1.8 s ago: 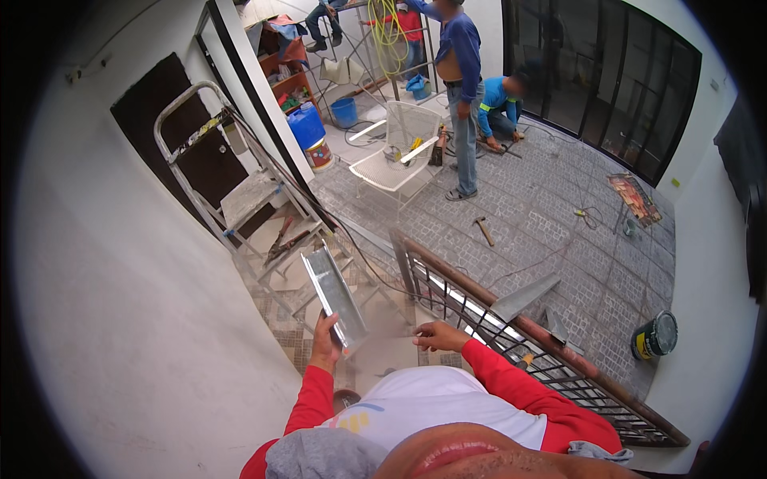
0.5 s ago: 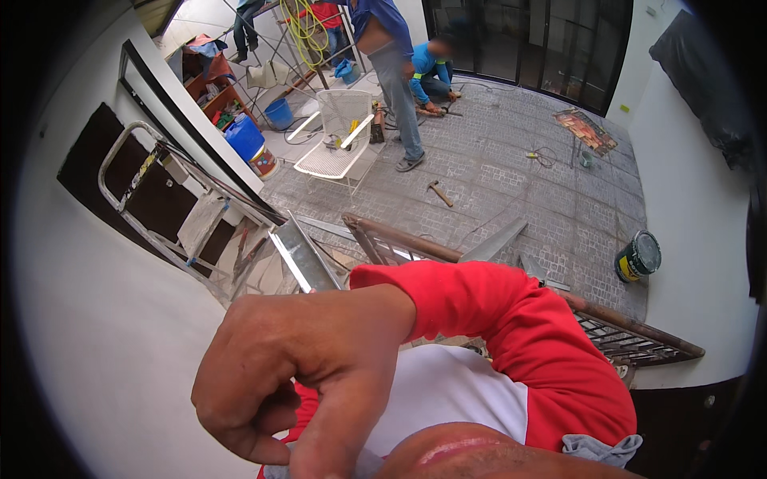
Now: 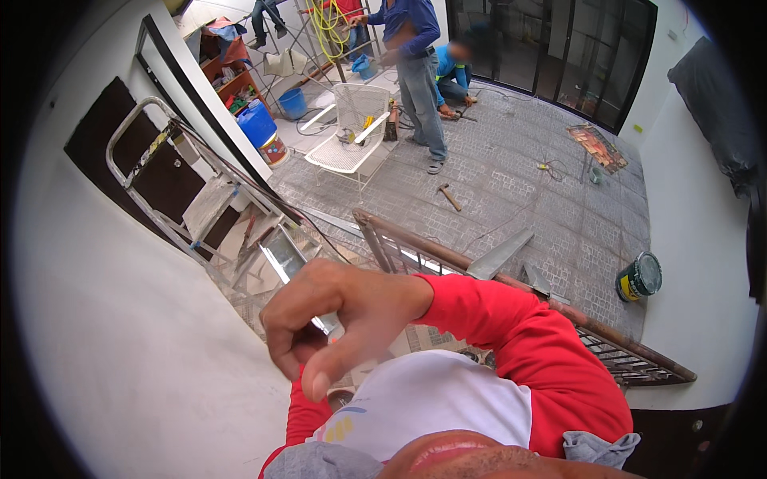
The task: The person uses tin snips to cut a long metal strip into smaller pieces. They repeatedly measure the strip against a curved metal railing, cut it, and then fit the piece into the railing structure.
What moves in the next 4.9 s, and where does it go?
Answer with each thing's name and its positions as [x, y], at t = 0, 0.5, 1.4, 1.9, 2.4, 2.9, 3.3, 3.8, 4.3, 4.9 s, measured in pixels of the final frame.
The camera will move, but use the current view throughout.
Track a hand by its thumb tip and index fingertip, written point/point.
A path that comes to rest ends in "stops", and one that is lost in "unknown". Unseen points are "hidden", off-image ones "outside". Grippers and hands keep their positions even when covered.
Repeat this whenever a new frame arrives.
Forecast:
short metal channel piece: [291, 266] [278, 289] [261, 289] [264, 277] [276, 263] [284, 268] [288, 268] [291, 269] [306, 283] [311, 274]
pliers with taped red handles: hidden hidden hidden [395, 110] [422, 133] [407, 323] [356, 310] [340, 311] [364, 319] [357, 318]
left hand: [303, 301]/[307, 288] [281, 310]/[280, 296] [271, 303]/[263, 288] [244, 294]/[269, 272] [271, 269]/[275, 261] [295, 268]/[283, 263] [304, 270]/[287, 261] [313, 278]/[286, 265] [309, 296]/[305, 284] [332, 301]/[313, 287]
right hand: [314, 394]/[309, 366] [407, 183]/[411, 184] [415, 157]/[420, 150] [403, 129]/[392, 106] [416, 135]/[411, 125] [406, 314]/[403, 320] [375, 336]/[365, 321] [367, 328]/[351, 311] [395, 320]/[376, 314] [383, 336]/[368, 317]

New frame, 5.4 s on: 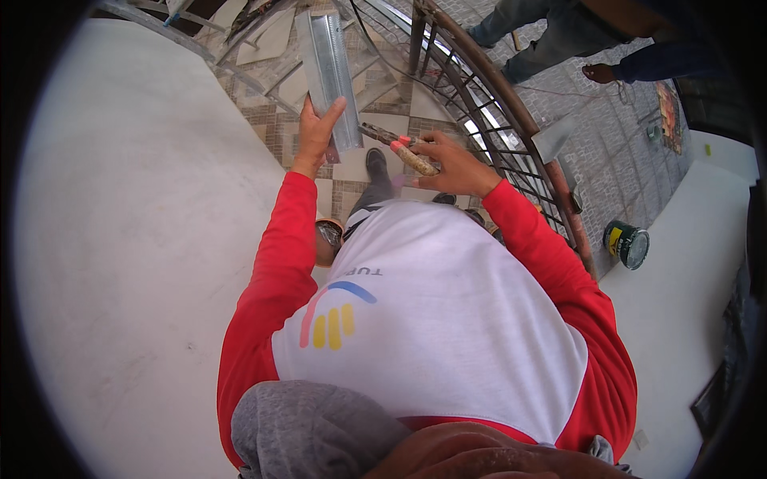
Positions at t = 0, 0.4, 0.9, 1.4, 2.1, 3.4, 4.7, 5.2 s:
short metal channel piece: [328, 81] [296, 89] [295, 85] [293, 70] [285, 62] [272, 70] [291, 182] [323, 119]
pliers with taped red handles: [399, 146] [409, 155] [400, 142] [398, 141] [402, 140] [341, 96] [288, 62] [296, 53]
left hand: [340, 100]/[332, 83] [307, 98]/[308, 87] [314, 93]/[318, 81] [308, 76]/[309, 70] [304, 69]/[297, 64] [284, 96]/[271, 96] [295, 193]/[292, 193] [310, 132]/[313, 133]
right hand: [419, 184]/[411, 150] [436, 189]/[418, 158] [416, 173]/[393, 146] [405, 175]/[406, 164] [421, 176]/[396, 140] [364, 132]/[361, 105] [303, 56]/[292, 58] [327, 123]/[343, 99]

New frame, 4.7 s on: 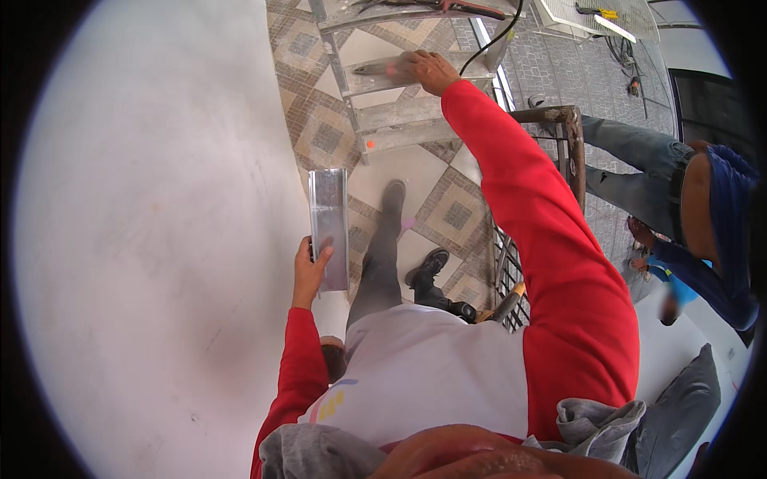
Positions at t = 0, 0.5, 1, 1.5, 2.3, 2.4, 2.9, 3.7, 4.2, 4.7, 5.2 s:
short metal channel piece: [328, 228] [417, 198] [566, 320] [546, 378] [539, 378] [542, 378] [590, 381] [557, 415] [554, 431] [558, 426] [524, 426]
pliers with taped red handles: [389, 69] [410, 68] stops
long metal channel: [577, 279] [577, 279] [577, 279] [577, 279] [573, 262] [577, 264] [590, 340] [574, 403] [582, 407] [573, 401] [559, 371]
left hand: [331, 246]/[323, 237] [394, 205]/[389, 196] [546, 339]/[542, 322] [593, 266]/[584, 248] [578, 263]/[566, 247] [576, 262]/[563, 248] [548, 308]/[551, 295] [541, 359]/[569, 348] [560, 367]/[556, 350] [563, 349]/[565, 328] [583, 255]/[605, 268]
right hand: [411, 72]/[396, 66] [431, 224]/[449, 186] [524, 346]/[567, 332] [529, 388]/[545, 382] [532, 390]/[532, 375] [538, 389]/[536, 370] [585, 395]/[594, 372] [548, 421]/[559, 413] [547, 440]/[559, 421] [553, 430]/[561, 419] [527, 431]/[532, 417]

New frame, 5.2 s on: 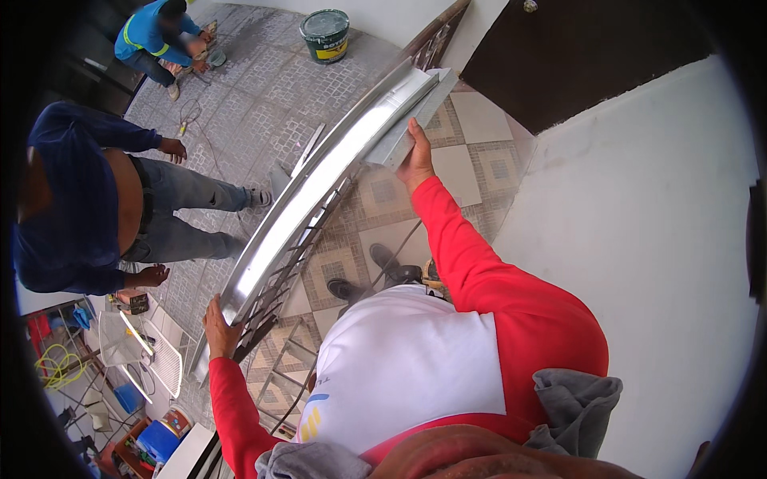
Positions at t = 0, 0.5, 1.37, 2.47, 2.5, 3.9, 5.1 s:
short metal channel piece: [413, 120] [463, 152] [463, 172] [472, 192] [473, 193] [493, 196] [483, 168]
long metal channel: [307, 198] [309, 220] [302, 252] [316, 249] stops
yellow and black corded drill: [434, 275] [434, 275] [434, 275] [434, 275] [434, 275] [476, 265] [469, 226]
left hand: [239, 324]/[218, 294] [229, 310]/[217, 282] [224, 289]/[224, 271] [305, 275]/[299, 272] [336, 270]/[331, 271] [472, 246]/[467, 249] [468, 203]/[465, 200]
right hand: [414, 117]/[395, 112] [465, 157]/[450, 146] [475, 192]/[459, 176] [500, 220]/[493, 178] [503, 218]/[492, 177] [502, 208]/[486, 205] [509, 185]/[473, 181]

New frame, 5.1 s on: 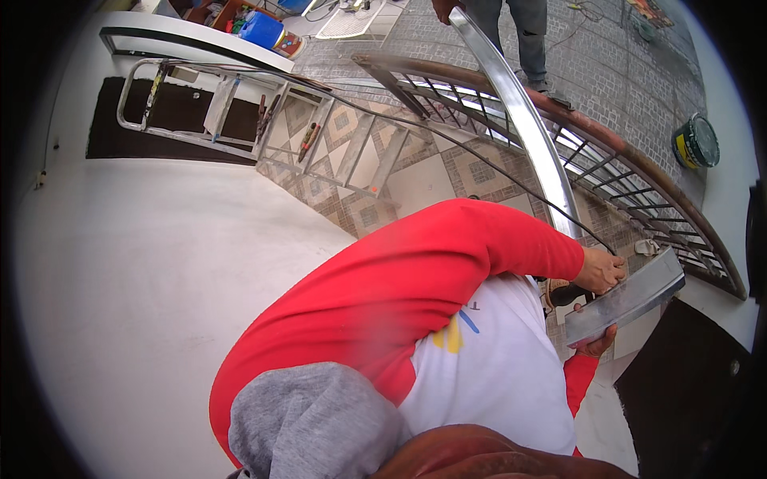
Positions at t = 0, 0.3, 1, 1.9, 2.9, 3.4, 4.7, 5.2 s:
short metal channel piece: [626, 299] [622, 270] [617, 269] [613, 270] [671, 281] [685, 300] [649, 103] [433, 32]
yellow and black corded drill: [568, 291] [563, 280] [560, 285] [603, 313] [604, 285] [616, 295] [191, 127] [200, 96]
left hand: [593, 285]/[595, 282] [580, 266]/[602, 266] [579, 289]/[579, 263] [624, 324]/[609, 317] [640, 287]/[627, 279] [652, 300]/[625, 307] [182, 104]/[192, 107] [225, 90]/[219, 91]
right hand: [613, 328]/[609, 293] [616, 306]/[603, 271] [599, 308]/[597, 280] [585, 302]/[578, 294] [659, 311]/[647, 266] [673, 319]/[668, 275] [641, 139]/[646, 111] [397, 67]/[457, 48]

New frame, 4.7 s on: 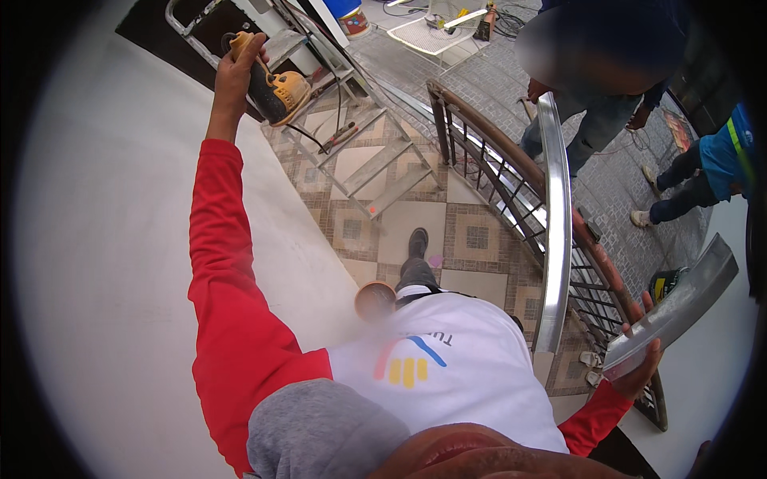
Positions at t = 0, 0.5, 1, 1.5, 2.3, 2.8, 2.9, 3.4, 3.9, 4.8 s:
short metal channel piece: [674, 309] [583, 172] [560, 148] [580, 249] [524, 385] [524, 373] [525, 374] [518, 373] [526, 374] [543, 375]
long metal channel: [557, 216] [557, 216] [557, 216] [557, 216] [548, 238] [545, 243] [545, 244] [549, 249] [552, 254] [553, 293]
yellow and black corded drill: [271, 86] [263, 31] [257, 38] [288, 35] [309, 63] [309, 63] [309, 63] [309, 63] [309, 63] hidden
left hand: [257, 38]/[263, 47] [289, 41]/[281, 38] [299, 56]/[294, 37] [306, 61]/[291, 45] [544, 319]/[535, 318] [539, 321]/[535, 319] [539, 321]/[535, 319] [518, 349]/[516, 344] [525, 357]/[530, 358] [541, 356]/[560, 362]
right hand: [656, 338]/[665, 303] [546, 191]/[579, 186] [520, 157]/[561, 165] [549, 255]/[585, 259] [507, 412]/[536, 401] [503, 397]/[535, 392] [501, 395]/[532, 393] [497, 395]/[529, 394] [502, 396]/[533, 391] [517, 400]/[550, 393]

